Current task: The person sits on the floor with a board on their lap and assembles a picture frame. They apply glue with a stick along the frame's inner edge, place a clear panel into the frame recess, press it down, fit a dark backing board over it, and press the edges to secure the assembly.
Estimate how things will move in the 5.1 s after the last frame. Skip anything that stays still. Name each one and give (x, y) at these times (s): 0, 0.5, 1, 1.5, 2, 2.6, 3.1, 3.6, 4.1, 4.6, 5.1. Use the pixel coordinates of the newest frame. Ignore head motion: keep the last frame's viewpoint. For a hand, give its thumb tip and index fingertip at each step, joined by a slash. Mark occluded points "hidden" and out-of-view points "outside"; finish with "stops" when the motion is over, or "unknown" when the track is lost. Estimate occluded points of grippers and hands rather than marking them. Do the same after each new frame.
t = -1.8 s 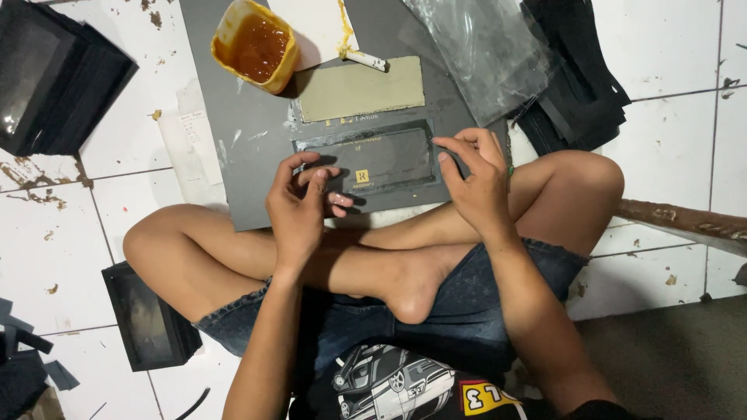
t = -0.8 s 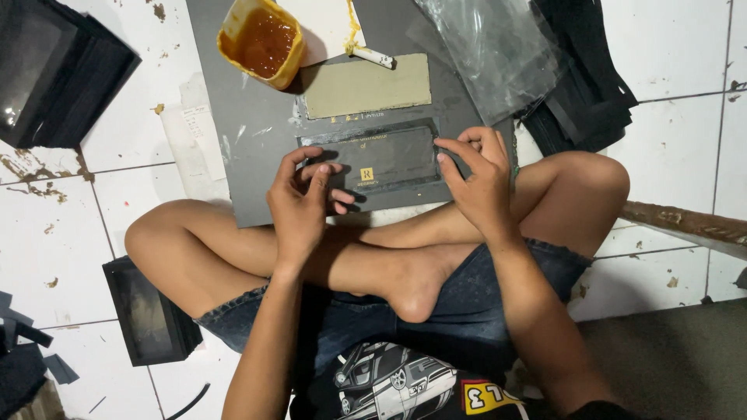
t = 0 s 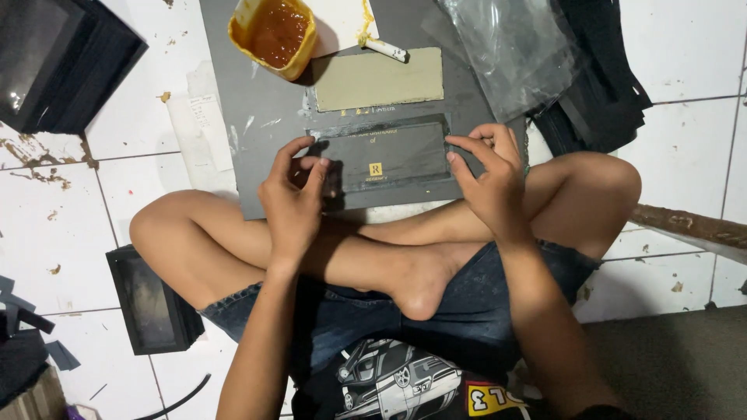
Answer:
left hand: (323, 163)/(312, 140) (308, 168)/(298, 145) (283, 130)/(281, 122) (291, 138)/(285, 137) (288, 134)/(281, 133) (293, 131)/(287, 131) (306, 125)/(306, 117) (434, 119)/(432, 103) (422, 119)/(434, 95) (422, 114)/(426, 111) (324, 185)/(304, 158)
right hand: (448, 154)/(447, 141) (447, 154)/(443, 142) (451, 145)/(442, 139) (314, 171)/(294, 152) (315, 170)/(291, 142) (414, 148)/(406, 116) (456, 155)/(450, 131) (456, 162)/(454, 166) (452, 209)/(454, 209) (463, 212)/(456, 214) (356, 231)/(344, 223)

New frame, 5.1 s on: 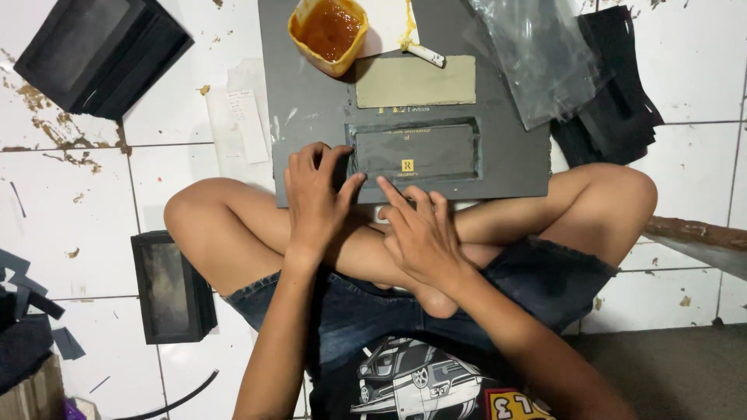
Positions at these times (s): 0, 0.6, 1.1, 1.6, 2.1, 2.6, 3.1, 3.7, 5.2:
black rectangular frame: (414, 152) (414, 152) (414, 152) (414, 152) (414, 152) (414, 152) (414, 152) (435, 159) (402, 163)
clear plastic panel: (414, 152) (414, 152) (414, 152) (414, 152) (414, 152) (414, 152) (414, 152) (435, 159) (402, 163)
left hand: (364, 178)/(350, 151) (360, 171)/(352, 148) (359, 180)/(351, 145) (357, 181)/(351, 144) (354, 185)/(348, 143) (352, 184)/(349, 144) (350, 152)/(343, 123) (381, 152)/(383, 144) (367, 176)/(374, 162)
right hand: (393, 224)/(383, 215) (485, 203)/(482, 206) (398, 222)/(392, 216) (398, 221)/(391, 220) (373, 220)/(366, 220) (472, 212)/(465, 212) (497, 182)/(507, 156) (500, 146)/(514, 106) (469, 173)/(467, 157)

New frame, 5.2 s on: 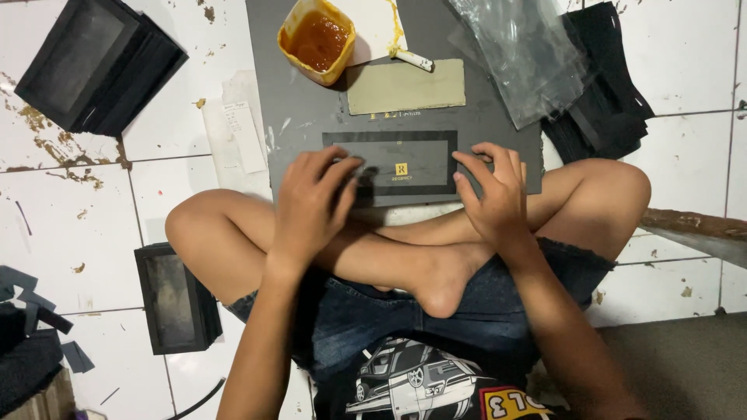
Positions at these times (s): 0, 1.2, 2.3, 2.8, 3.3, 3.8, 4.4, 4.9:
black rectangular frame: (390, 163) (390, 158) (390, 158) (390, 158) (389, 157) (393, 173) (195, 238) (149, 329)
clear plastic panel: (390, 163) (390, 158) (390, 158) (390, 158) (389, 157) (393, 173) (195, 238) (149, 329)
left hand: (354, 176)/(360, 162) (433, 184)/(440, 136) (328, 138)/(312, 126) (327, 132)/(310, 124) (329, 149)/(324, 123) (349, 167)/(343, 153) (140, 290)/(120, 279) (158, 376)/(154, 372)
right hand: (456, 172)/(453, 156) (453, 181)/(452, 153) (437, 152)/(433, 134) (349, 169)/(333, 147) (430, 227)/(409, 204) (479, 199)/(494, 163) (271, 186)/(258, 144) (157, 279)/(147, 275)

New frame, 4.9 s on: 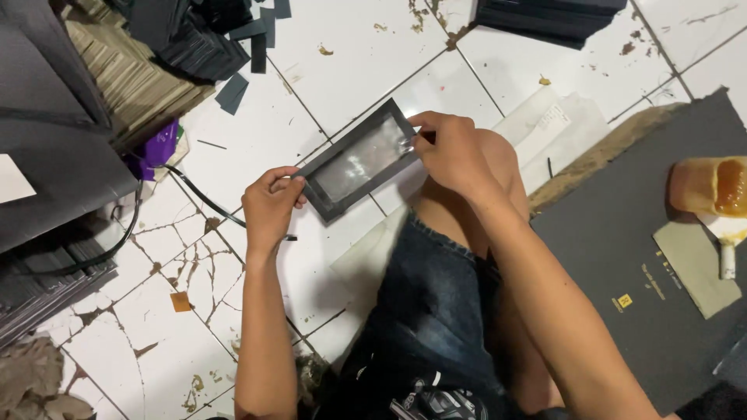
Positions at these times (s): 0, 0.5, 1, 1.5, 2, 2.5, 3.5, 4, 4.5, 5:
black rectangular frame: (360, 160) (362, 162) (363, 156) (367, 151) (383, 145) (401, 175) stops
clear plastic panel: (360, 160) (362, 162) (363, 156) (367, 151) (383, 145) (401, 175) stops
left hand: (301, 183)/(298, 174) (309, 182)/(306, 173) (310, 175)/(295, 164) (353, 186)/(317, 142) (368, 203)/(354, 134) (599, 291)/(613, 275) outside outside outside (721, 411)/(717, 419)
right hand: (412, 143)/(408, 127) (427, 148)/(419, 128) (427, 150)/(422, 127) (430, 132)/(429, 101) (502, 181)/(509, 158) (581, 370)/(583, 355) outside outside outside outside

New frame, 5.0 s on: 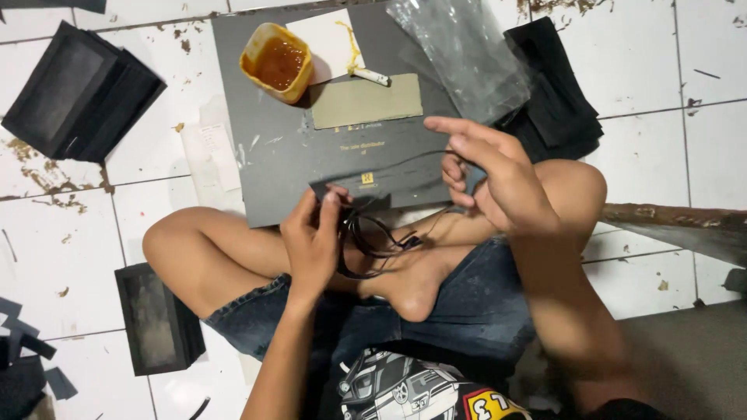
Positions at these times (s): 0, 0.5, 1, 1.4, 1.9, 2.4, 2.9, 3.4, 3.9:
blue-grey rectangular frame: (391, 192) (340, 164) (352, 176) (363, 173) (369, 175) (358, 164) stops
tangled bunch of blue-grey frames: (391, 222) (353, 197) (392, 157) (494, 123) (450, 112) (394, 189) (412, 183) (474, 185) (594, 148)
left hand: (331, 194)/(347, 194) (302, 189)/(310, 179) (284, 181)/(299, 177) (294, 176)/(305, 161) (309, 178)/(315, 159) (309, 181)/(312, 144) (358, 215)/(351, 184) (442, 231)/(450, 208) (470, 184)/(472, 150)
right hand: (456, 137)/(429, 122) (386, 210)/(369, 157) (422, 160)/(421, 153) (519, 131)/(523, 130) (462, 115)/(463, 109) (428, 237)/(390, 175) (436, 199)/(425, 183) (467, 224)/(465, 201) (618, 173)/(616, 163)

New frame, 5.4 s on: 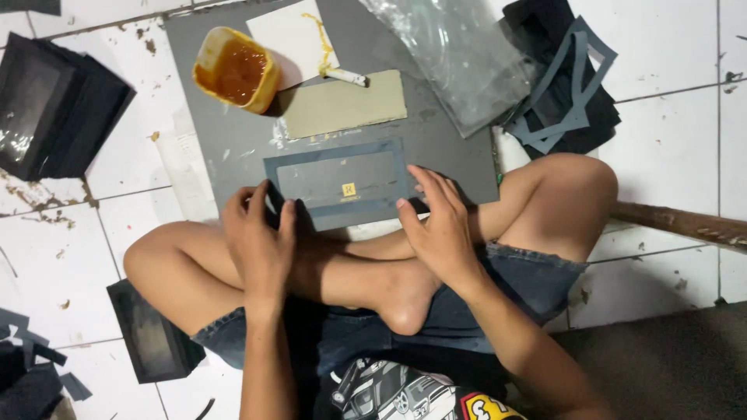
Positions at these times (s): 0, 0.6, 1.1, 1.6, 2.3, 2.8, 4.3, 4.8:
white glue stick applicator: (345, 76) (345, 76) (340, 83) (358, 89) (286, 90) (248, 104) (424, 128) (377, 137)
yellow glue cup: (236, 70) (236, 70) (236, 70) (236, 70) (224, 97) (226, 99) (227, 83) (227, 83)
left hand: (292, 205)/(268, 185) (281, 209)/(273, 181) (256, 172)/(254, 155) (257, 152)/(255, 140) (237, 122)/(155, 85) (244, 129)/(161, 94) (279, 187)/(268, 163) (277, 187)/(264, 163)
right hand: (402, 203)/(408, 166) (390, 202)/(392, 172) (325, 118)/(319, 96) (335, 97)/(333, 88) (244, 100)/(240, 81) (182, 99)/(186, 89) (406, 130)/(402, 124) (350, 140)/(348, 137)

